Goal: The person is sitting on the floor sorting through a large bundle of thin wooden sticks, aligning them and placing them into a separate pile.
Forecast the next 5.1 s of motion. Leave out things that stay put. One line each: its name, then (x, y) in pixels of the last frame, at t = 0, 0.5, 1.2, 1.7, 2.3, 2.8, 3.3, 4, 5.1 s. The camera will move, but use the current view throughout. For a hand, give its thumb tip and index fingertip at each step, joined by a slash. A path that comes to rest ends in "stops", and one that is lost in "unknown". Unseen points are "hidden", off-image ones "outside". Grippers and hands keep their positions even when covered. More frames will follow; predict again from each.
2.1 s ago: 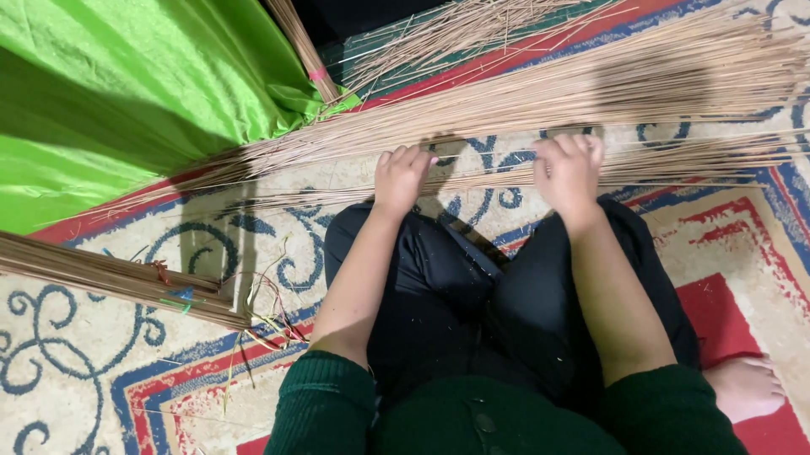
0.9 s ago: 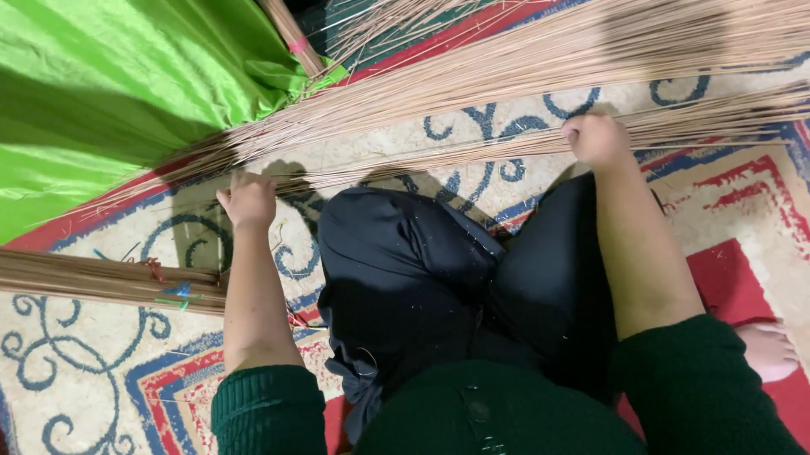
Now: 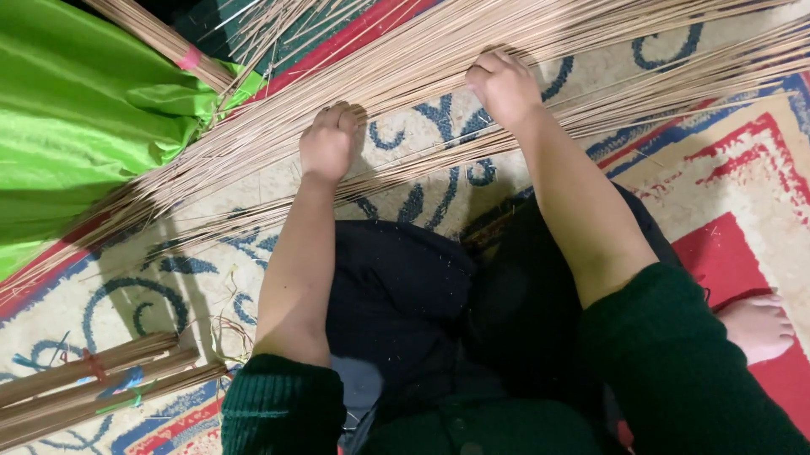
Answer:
thin wooden stick: (424, 100) (420, 104) (409, 132) (413, 151) (412, 162) (420, 155) (428, 140) (424, 132) (444, 140)
left hand: (357, 130)/(350, 117) (383, 129)/(377, 110) (357, 158)/(342, 157) (325, 181)/(318, 181) (354, 186)/(348, 189) (356, 180)/(353, 183) (351, 172)/(349, 176) (351, 164)/(349, 167) (243, 211)/(242, 210)
right hand: (479, 86)/(473, 83) (451, 89)/(445, 85) (447, 122)/(452, 119) (512, 129)/(513, 126) (486, 142)/(481, 138) (500, 134)/(504, 129) (517, 113)/(515, 112) (514, 113)/(513, 105) (511, 125)/(503, 127)

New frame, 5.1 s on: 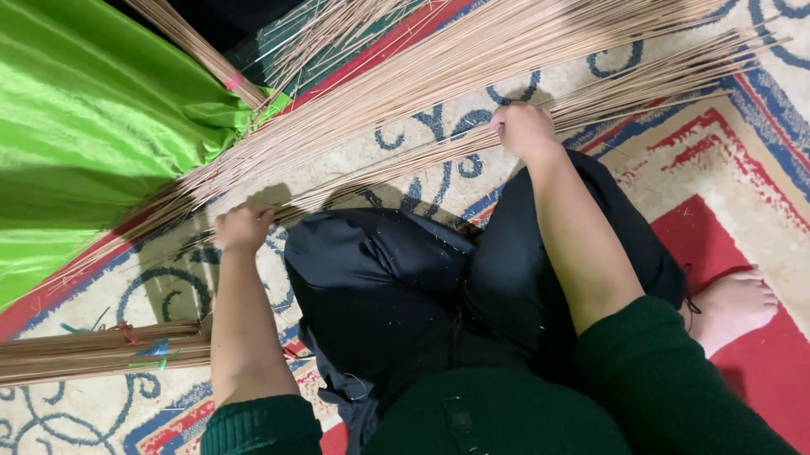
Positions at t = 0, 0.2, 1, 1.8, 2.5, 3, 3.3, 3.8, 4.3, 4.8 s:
thin wooden stick: hidden hidden (415, 112) (402, 121) (395, 146) (392, 144) (401, 122) (400, 121) (401, 116) (410, 112)
left hand: (271, 211)/(270, 212) (320, 189)/(320, 190) (368, 142)/(371, 142) (394, 140)/(384, 129) (388, 153)/(384, 153) (377, 154)/(369, 153) (338, 152)/(335, 153) (334, 147)/(333, 147) (338, 146)/(337, 144) (340, 147)/(339, 144)
right hand: (499, 128)/(493, 131) (489, 134)/(482, 138) (479, 109)/(449, 97) (409, 116)/(413, 113) (409, 147)/(408, 145) (414, 144)/(417, 140) (492, 101)/(491, 97) (492, 103)/(488, 95) (497, 85)/(497, 80) (505, 75)/(500, 59)

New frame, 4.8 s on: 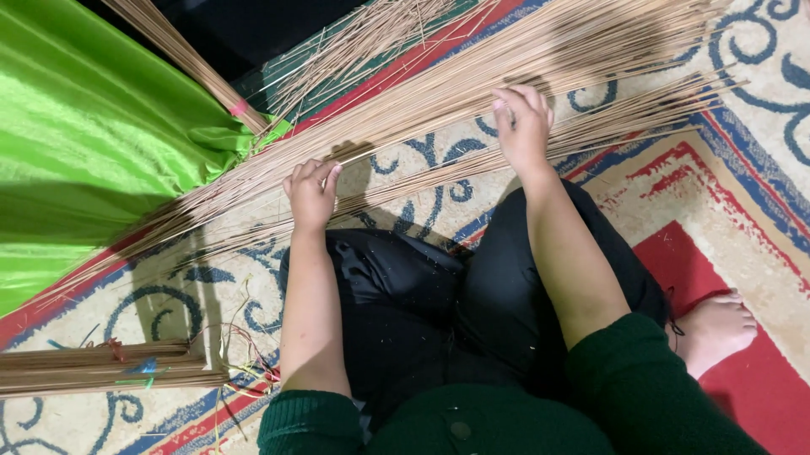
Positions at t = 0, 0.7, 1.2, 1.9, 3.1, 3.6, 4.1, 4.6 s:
thin wooden stick: (408, 138) (413, 145) (418, 152) (417, 159) hidden hidden hidden hidden
left hand: (340, 169)/(339, 167) (369, 167)/(366, 168) (381, 170)/(379, 170) (338, 186)/(344, 176) (366, 182)/(365, 171) (400, 179)/(389, 174) (371, 172)/(363, 170) (345, 163)/(339, 167)
right hand: (496, 106)/(491, 92) (486, 131)/(489, 128) (474, 142)/(471, 137) (518, 146)/(500, 141) (457, 148)/(447, 127) (421, 157)/(419, 156) (440, 150)/(436, 146) (462, 139)/(460, 136)

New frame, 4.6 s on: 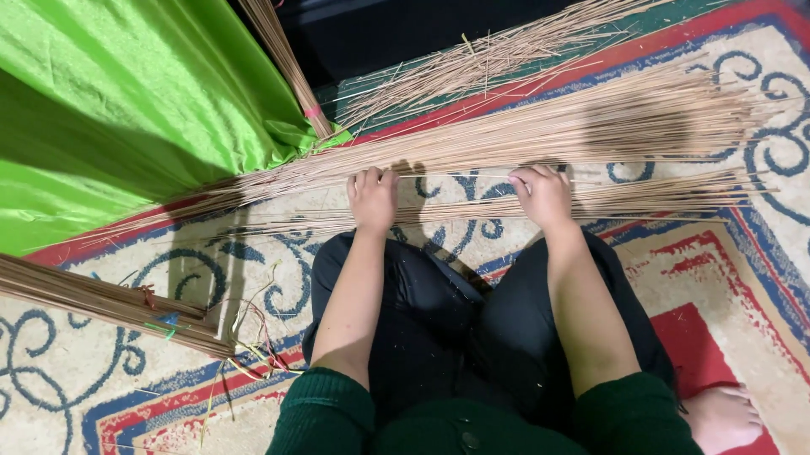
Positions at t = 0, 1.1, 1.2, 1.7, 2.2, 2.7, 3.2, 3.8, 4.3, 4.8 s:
thin wooden stick: (453, 176) (447, 200) (448, 198) (447, 200) (452, 195) (452, 192) (447, 179) (442, 201) hidden hidden
left hand: (398, 180)/(392, 181) (444, 205)/(439, 203) (441, 202)/(435, 202) (442, 203)/(438, 202) (436, 199)/(431, 198) (436, 198)/(433, 196) (370, 183)/(367, 182) (224, 233)/(217, 235) (389, 178)/(386, 179) (413, 174)/(411, 160)
right hand: (511, 181)/(509, 178) (453, 205)/(453, 202) (459, 200)/(459, 198) (454, 205)/(452, 200) (469, 199)/(465, 193) (475, 198)/(469, 188) (516, 186)/(508, 185) (516, 196)/(505, 197) (469, 210)/(463, 212) (486, 180)/(480, 173)

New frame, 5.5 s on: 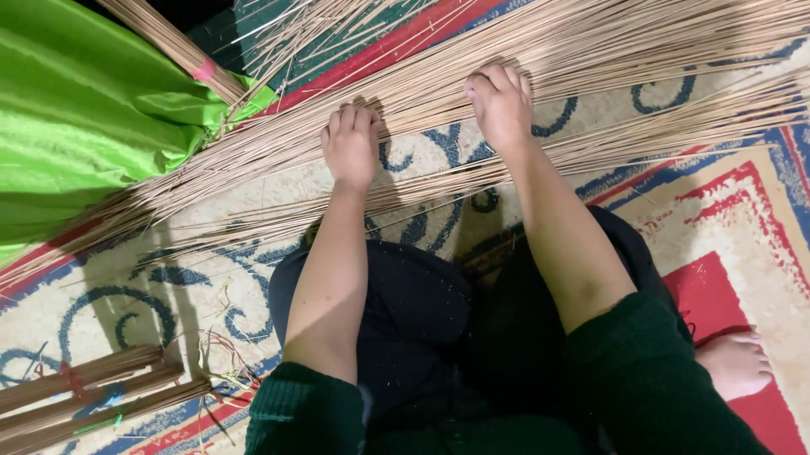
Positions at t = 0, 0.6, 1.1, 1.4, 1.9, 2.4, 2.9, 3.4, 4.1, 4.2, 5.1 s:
thin wooden stick: (424, 104) (420, 116) (424, 152) (411, 177) (416, 182) (420, 184) stops
left hand: (378, 123)/(375, 118) (411, 121)/(401, 120) (344, 175)/(338, 176) (371, 188)/(363, 187) (363, 197)/(356, 197) stops
right hand: (468, 90)/(467, 87) (433, 125)/(423, 109) (490, 140)/(488, 137) (450, 180)/(451, 175) (487, 173)/(483, 170) (496, 169)/(495, 169) (492, 175)/(495, 171) (488, 163)/(490, 160) (492, 167)/(490, 163) stops

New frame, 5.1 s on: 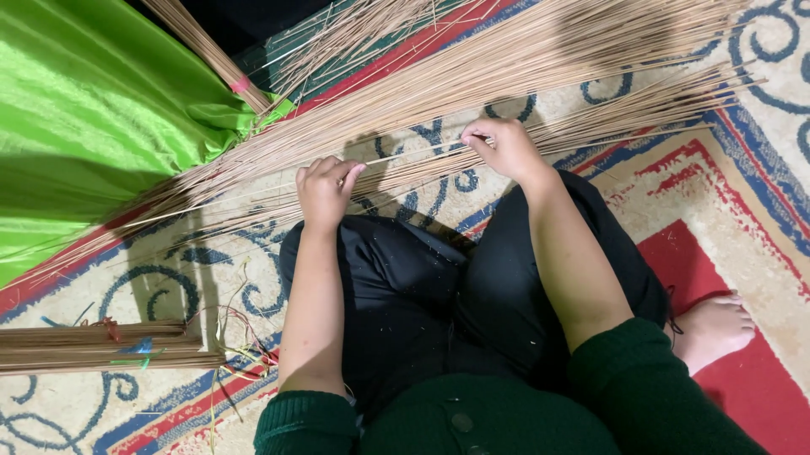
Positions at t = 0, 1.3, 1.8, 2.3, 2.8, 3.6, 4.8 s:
thin wooden stick: (410, 153) (406, 155) (413, 146) (397, 161) (395, 161) (418, 152) (403, 167)
left hand: (363, 168)/(356, 169) (360, 167)/(355, 166) (366, 164)/(363, 165) (379, 169)/(372, 171) (382, 165)/(380, 165) (318, 184)/(318, 185) (386, 168)/(388, 167)
right hand: (465, 140)/(459, 136) (461, 148)/(453, 146) (472, 134)/(465, 131) (420, 160)/(415, 157) (426, 161)/(414, 158) (507, 136)/(499, 138) (421, 164)/(421, 165)

